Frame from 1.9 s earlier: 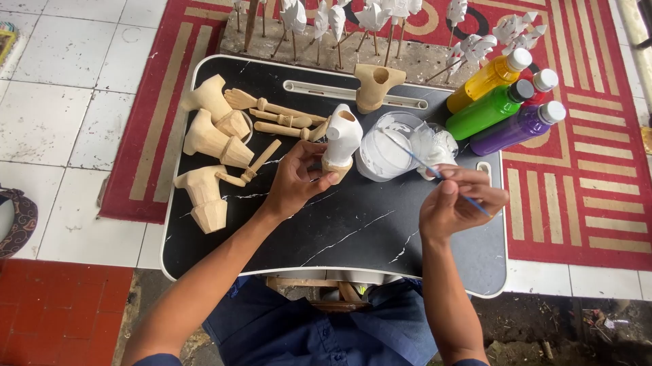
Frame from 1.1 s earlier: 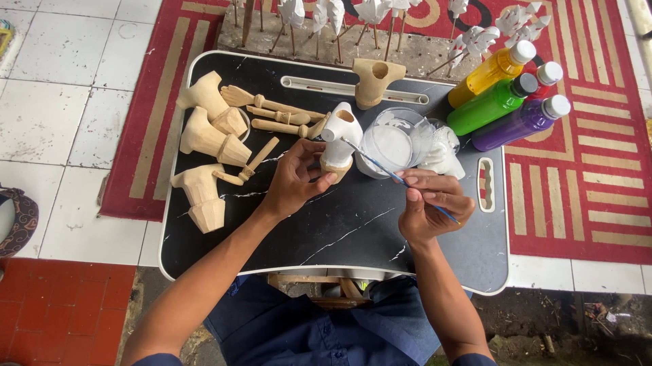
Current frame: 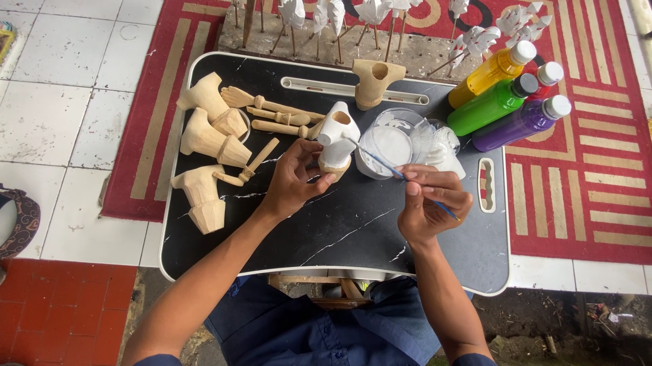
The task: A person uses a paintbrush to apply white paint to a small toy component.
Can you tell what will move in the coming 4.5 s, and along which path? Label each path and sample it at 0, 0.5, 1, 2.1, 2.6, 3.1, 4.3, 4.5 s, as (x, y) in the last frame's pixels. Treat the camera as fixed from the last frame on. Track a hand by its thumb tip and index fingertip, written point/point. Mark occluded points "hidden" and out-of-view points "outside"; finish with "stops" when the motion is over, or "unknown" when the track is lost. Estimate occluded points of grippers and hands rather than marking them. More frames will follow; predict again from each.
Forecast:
thin blue paintbrush: (402, 178) (411, 174) (418, 172) (432, 161) (414, 181) (424, 170) (407, 176) (414, 174)
right hand: (412, 181)/(426, 193) (421, 176)/(435, 189) (428, 172)/(442, 184) (445, 161)/(461, 172) (423, 183)/(442, 191) (441, 171)/(456, 178) (423, 182)/(438, 190) (422, 177)/(435, 189)

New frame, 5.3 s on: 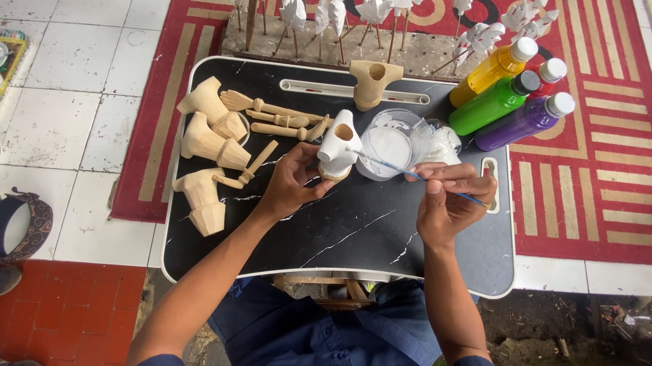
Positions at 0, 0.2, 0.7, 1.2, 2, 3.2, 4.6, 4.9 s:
thin blue paintbrush: (419, 177) (419, 175) (425, 169) (423, 165) (429, 161) (428, 168) (433, 160) (424, 178)
right hand: (435, 181)/(449, 188) (430, 176)/(445, 185) (438, 166)/(454, 175) (445, 163)/(457, 170) (445, 161)/(459, 170) (445, 169)/(460, 178) (449, 160)/(464, 170) (442, 181)/(460, 187)

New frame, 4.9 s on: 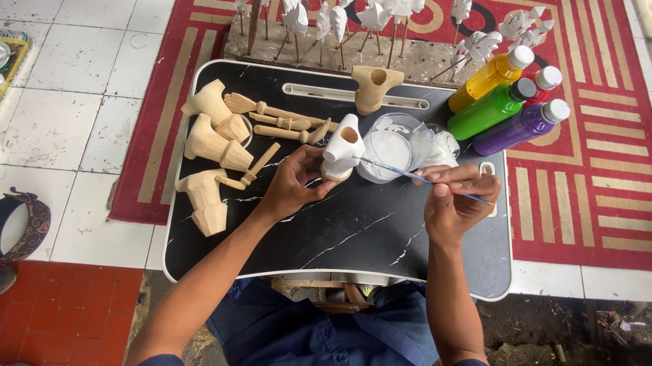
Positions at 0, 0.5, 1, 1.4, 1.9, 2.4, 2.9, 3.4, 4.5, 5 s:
white-painted wooden puppet torso: (342, 149) (346, 151) (345, 151) (345, 151) (340, 146) (339, 147) (339, 157) (344, 158) (334, 158) (336, 161)
thin blue paintbrush: (424, 180) (430, 174) (430, 173) (431, 169) (469, 158) (445, 151) (443, 143) (426, 142) (438, 149) (430, 147)
right hand: (442, 183)/(459, 189) (448, 176)/(465, 184) (447, 173)/(464, 183) (443, 169)/(460, 179) (476, 159)/(494, 166) (445, 150)/(457, 153) (440, 144)/(453, 141) (426, 140)/(442, 141) (432, 146)/(449, 141) (426, 145)/(441, 139)

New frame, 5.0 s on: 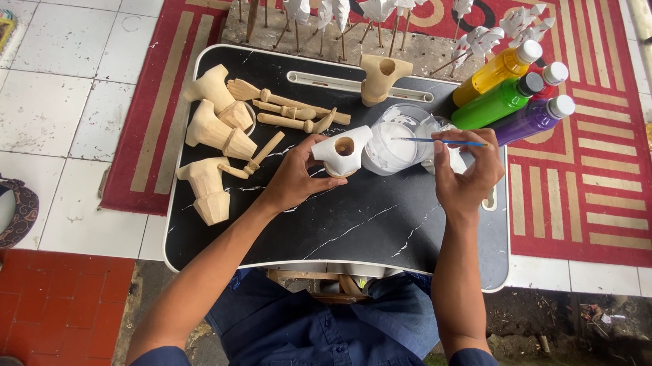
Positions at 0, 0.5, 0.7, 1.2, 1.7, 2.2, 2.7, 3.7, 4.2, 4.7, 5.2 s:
thin blue paintbrush: (440, 141) (439, 142) (436, 142) (434, 141) (437, 142) (444, 142) (459, 166) (438, 174) (436, 170) stops
right hand: (436, 139)/(451, 133) (437, 139)/(451, 135) (434, 137)/(446, 133) (432, 137)/(443, 133) (434, 135)/(449, 137) (441, 137)/(458, 137) (475, 172)/(495, 178) (447, 176)/(467, 182) (446, 170)/(465, 178) stops

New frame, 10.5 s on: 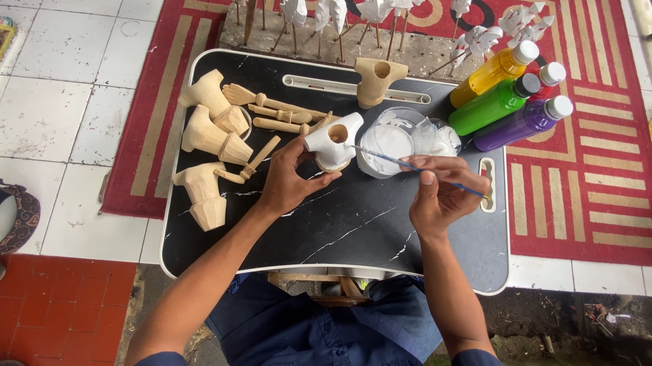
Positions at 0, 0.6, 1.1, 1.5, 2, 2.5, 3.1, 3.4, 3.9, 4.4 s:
white-painted wooden puppet torso: (333, 142) (335, 145) (338, 149) (339, 149) (340, 150) (339, 150) (344, 152) (346, 156) (343, 153) (340, 152)
thin blue paintbrush: (418, 170) (427, 164) (434, 158) (431, 162) (429, 165) (430, 166) (431, 165) (432, 167) (442, 163) (441, 164)
right hand: (429, 171)/(445, 178) (434, 165)/(452, 171) (446, 158)/(461, 166) (442, 162)/(458, 170) (439, 165)/(456, 173) (439, 166)/(457, 173) (440, 166)/(457, 173) (444, 171)/(459, 178) (455, 167)/(468, 174) (456, 169)/(471, 175)

